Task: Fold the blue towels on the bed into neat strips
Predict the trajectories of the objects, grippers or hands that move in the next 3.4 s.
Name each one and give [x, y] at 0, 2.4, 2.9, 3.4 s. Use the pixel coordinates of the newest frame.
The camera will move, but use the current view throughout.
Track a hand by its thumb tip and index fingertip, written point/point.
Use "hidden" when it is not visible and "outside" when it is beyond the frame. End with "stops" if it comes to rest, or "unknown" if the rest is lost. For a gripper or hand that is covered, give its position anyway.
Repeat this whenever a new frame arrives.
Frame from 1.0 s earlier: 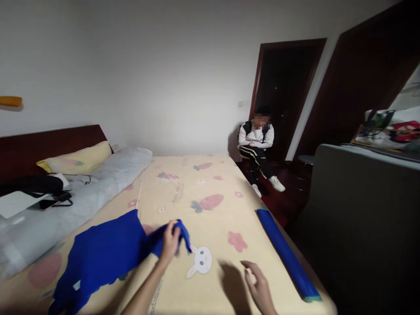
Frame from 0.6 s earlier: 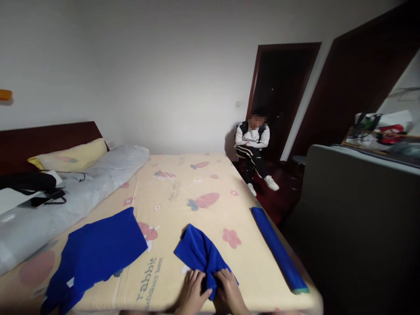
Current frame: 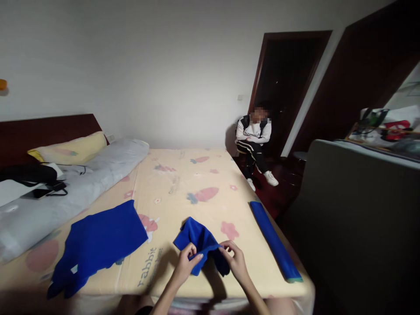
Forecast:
blue towel: [202, 245] [200, 208] [202, 241] [202, 251]
right hand: [219, 247]/[218, 249] [261, 200]/[262, 201] [270, 251]/[271, 258] unknown

